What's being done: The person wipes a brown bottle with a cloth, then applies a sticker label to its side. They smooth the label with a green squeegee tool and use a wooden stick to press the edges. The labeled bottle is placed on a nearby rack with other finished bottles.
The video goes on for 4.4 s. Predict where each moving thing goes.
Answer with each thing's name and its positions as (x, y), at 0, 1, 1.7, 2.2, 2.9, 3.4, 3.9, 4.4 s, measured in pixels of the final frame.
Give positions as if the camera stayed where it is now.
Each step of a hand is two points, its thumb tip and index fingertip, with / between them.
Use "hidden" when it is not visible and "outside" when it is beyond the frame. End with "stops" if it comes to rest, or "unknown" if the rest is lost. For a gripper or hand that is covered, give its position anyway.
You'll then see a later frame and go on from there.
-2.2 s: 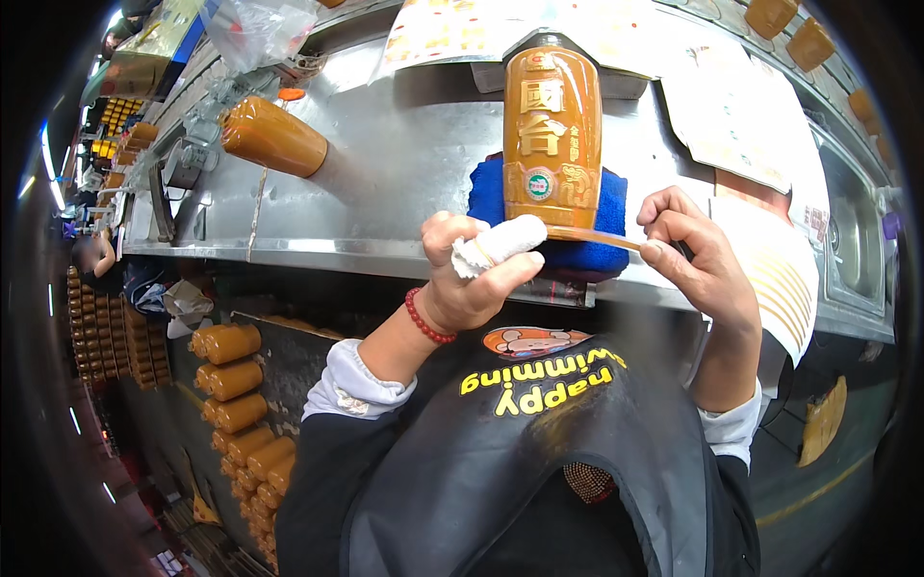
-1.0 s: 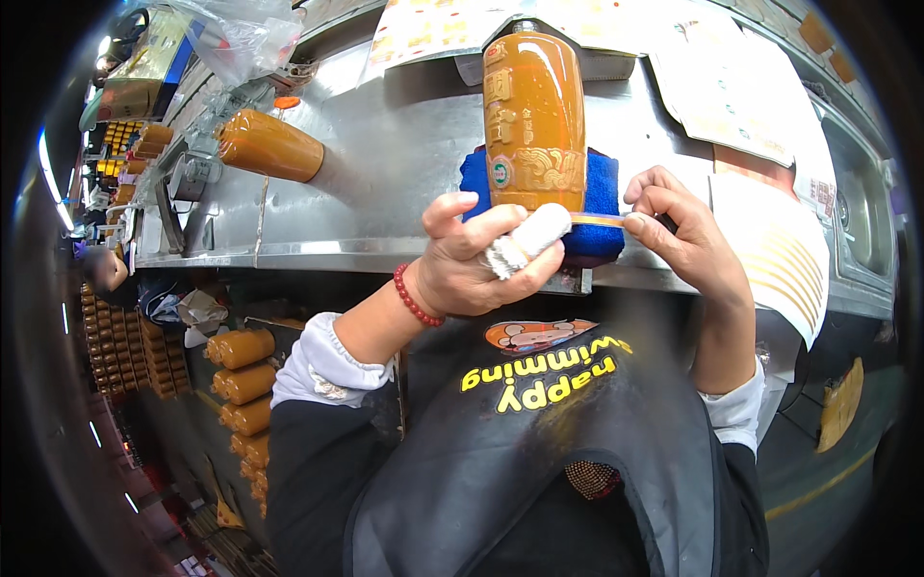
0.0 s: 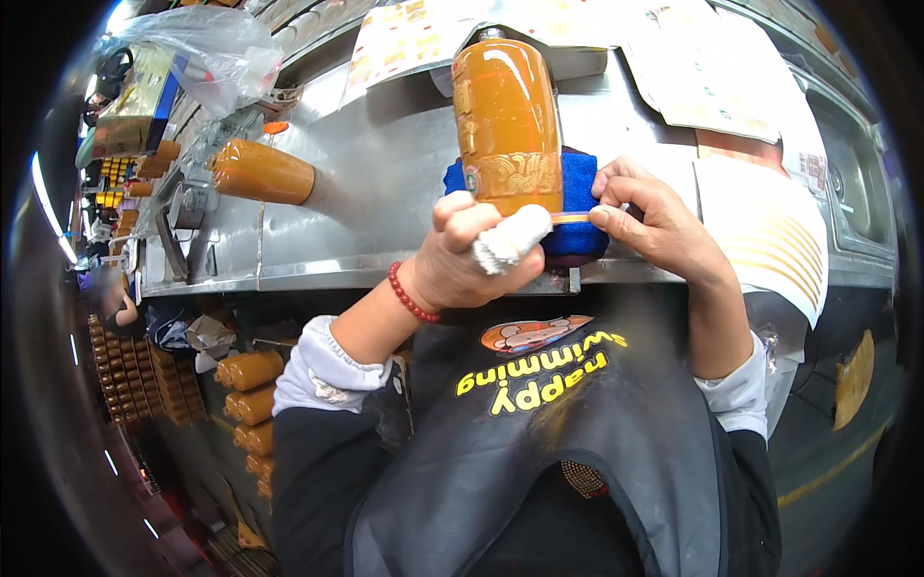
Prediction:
white wiping cloth: (513, 238) (531, 235) (532, 233) (438, 161) (436, 161) (429, 176) (517, 244) (440, 187)
thin gold decal strip: (567, 218) (570, 215) (569, 215) (549, 218) (551, 218) (541, 219) (568, 217) (519, 218)
left hand: (511, 245)/(532, 255) (526, 244)/(551, 233) (522, 235)/(562, 225) (516, 216)/(477, 149) (519, 213)/(476, 146) (500, 214)/(463, 156) (525, 261)/(553, 243) (501, 225)/(463, 168)

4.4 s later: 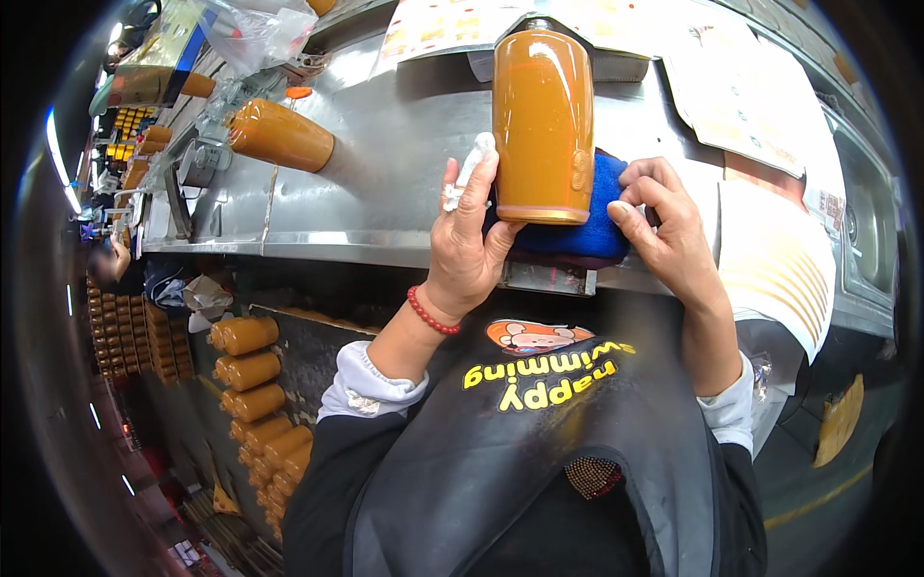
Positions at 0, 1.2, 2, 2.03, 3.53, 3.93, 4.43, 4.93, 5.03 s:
white wiping cloth: (468, 172) (469, 143) (468, 141) (468, 141) (446, 175) (442, 185) (511, 226) (477, 197) (496, 220)
thin gold decal strip: (544, 213) (559, 217) (563, 217) (563, 217) (538, 214) (549, 214) (571, 217) (553, 216) (565, 217)
left hand: (525, 218)/(494, 155) (554, 206)/(493, 125) (552, 208)/(495, 125) (553, 208)/(494, 126) (497, 200)/(493, 163) (521, 199)/(499, 155) (523, 240)/(547, 227) (502, 215)/(512, 198) (515, 235)/(535, 227)
right hand: (613, 209)/(629, 210) (585, 228)/(594, 170) (587, 225)/(595, 170) (587, 225)/(594, 170) (598, 248)/(565, 217) (602, 247)/(568, 218) (666, 220)/(679, 169) (676, 219)/(684, 208) (666, 218)/(672, 204)

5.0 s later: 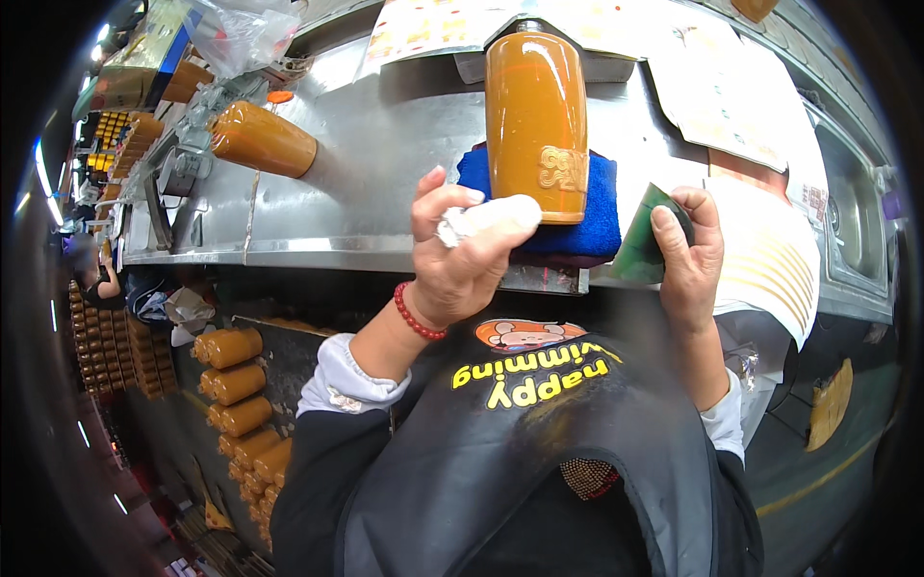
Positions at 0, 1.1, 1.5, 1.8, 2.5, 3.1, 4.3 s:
brown ceramic bottle: (536, 125) (526, 124) (524, 124) (534, 120) (538, 121) (524, 132) (589, 100)
white wiping cloth: (488, 221) (451, 179) (446, 178) (502, 148) (455, 141) (449, 152) outside
thin gold decal strip: (557, 216) (524, 214) (520, 215) (543, 215) (527, 212) (536, 222) (567, 215)
green squeegee: (650, 238) (584, 235) (584, 235) (590, 238) (583, 233) hidden hidden
square gold character decal: hidden hidden hidden hidden (829, 199) (807, 210) (814, 146)
left hand: (507, 236)/(528, 226) (538, 220)/(488, 139) (529, 226)/(490, 144) (557, 218)/(538, 137) (542, 220)/(479, 127) (517, 226)/(451, 142) (720, 110)/(738, 42)
right hand: (655, 214)/(661, 201) (581, 205)/(588, 195) (580, 205)/(587, 199) (584, 210)/(592, 201) (584, 215)/(586, 193) (822, 216)/(820, 213) (827, 149)/(835, 155)

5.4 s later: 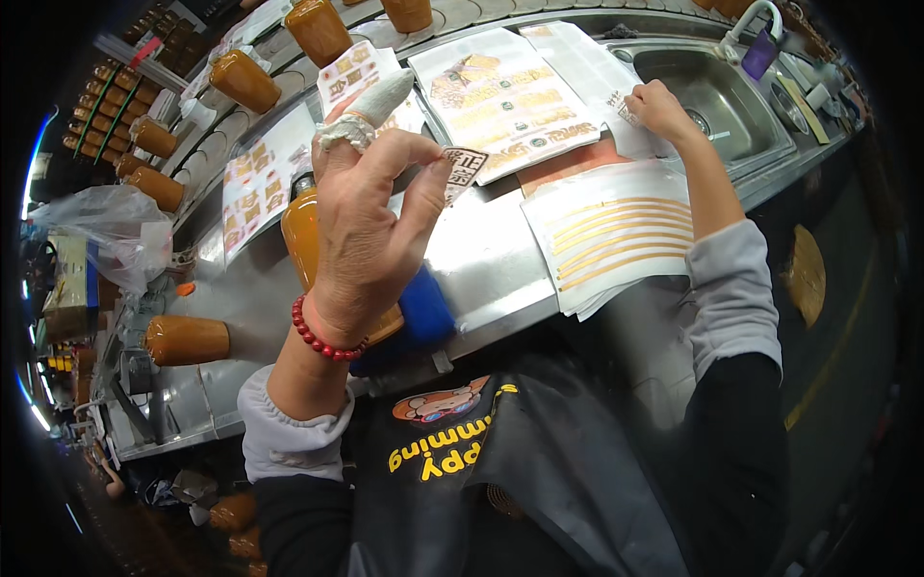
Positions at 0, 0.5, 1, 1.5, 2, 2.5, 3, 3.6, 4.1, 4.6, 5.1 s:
brown ceramic bottle: (325, 260) (325, 260) (325, 260) (343, 266) (343, 265) (353, 262) (357, 261) (334, 271) (352, 262) (354, 257) (344, 266)
white wiping cloth: (364, 113) (376, 110) (294, 206) (308, 309) (302, 304) (288, 256) (289, 248) (262, 263) (271, 265) (271, 265) (268, 296)
green squeegee: hidden hidden hidden hidden hidden hidden hidden (302, 251) (320, 268) (341, 286) hidden
square gold character decal: (459, 172) (459, 150) (482, 103) (494, 79) (332, 262) (341, 234) (348, 232) hidden hidden hidden (324, 242)
left hand: (438, 169)/(428, 160) (447, 147)/(442, 149) (346, 245)/(352, 215) (398, 341)/(311, 290) (412, 336)/(304, 273) (340, 258)/(299, 224) (344, 259)/(297, 221) (323, 310)/(270, 236) (343, 322)/(280, 240) (347, 320)/(280, 243) (286, 327)/(261, 280)
right hand: (623, 101)/(631, 101) (542, 95)/(520, 73) (556, 56)/(561, 51) (494, 60)/(502, 55) (324, 238)/(331, 223) (325, 213)/(320, 199) (372, 272)/(332, 242) (323, 308)/(276, 290) (317, 292)/(283, 293) (329, 300)/(310, 298) (724, 170)/(715, 160)

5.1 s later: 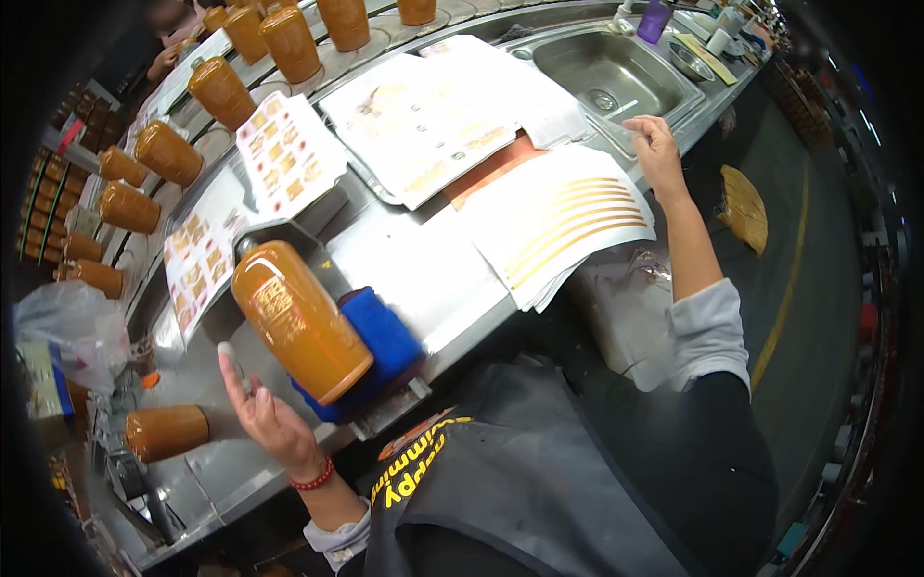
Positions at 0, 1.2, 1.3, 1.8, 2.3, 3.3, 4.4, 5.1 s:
white wiping cloth: (234, 368) hidden hidden hidden hidden hidden (224, 319) (218, 316)
green squeegee: hidden (579, 81) (564, 78) (475, 180) (423, 236) (384, 267) (353, 260) (334, 286)
square gold character decal: (274, 301) (261, 322) (262, 318) (271, 301) (271, 300) (273, 301) (308, 279) (314, 279)
left hand: (260, 394)/(223, 354) (252, 386)/(251, 351) (246, 385)/(246, 343) (249, 381)/(253, 337) (245, 375)/(248, 330) (246, 366)/(252, 323) (254, 323)/(257, 306) (264, 308)/(253, 280)
right hand: (637, 136)/(626, 129) (579, 79)/(576, 65) (557, 83)/(556, 62) (458, 166)/(457, 156) (402, 216)/(402, 205) (355, 253)/(354, 242) (319, 253)/(322, 248) (293, 277)/(295, 267)

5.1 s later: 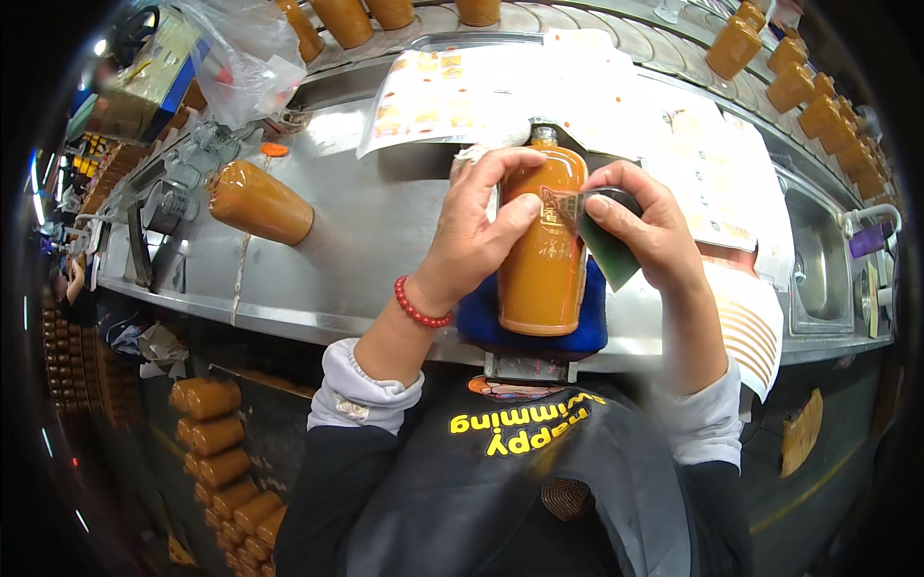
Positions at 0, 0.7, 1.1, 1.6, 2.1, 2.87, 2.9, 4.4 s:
white wiping cloth: (468, 159) (492, 158) (462, 233) (470, 248) (471, 247) (468, 204) (468, 204) hidden
green squeegee: (611, 242) (674, 193) hidden hidden hidden hidden hidden hidden
square gold character decal: (560, 209) (621, 198) (638, 181) (655, 163) (548, 202) stops
left hand: (528, 196)/(533, 164) (528, 227)/(534, 195) (511, 320)/(479, 225) (544, 338)/(495, 223) (537, 338)/(494, 220) (541, 225)/(496, 161) (541, 225)/(496, 161) (529, 204)/(504, 162)
right hand: (589, 203)/(582, 193) (635, 189)/(642, 185) (740, 157)/(747, 156) (670, 156)/(678, 158) (555, 187)/(572, 178) (569, 246)/(567, 194) (568, 249)/(568, 195) (563, 266)/(561, 214)

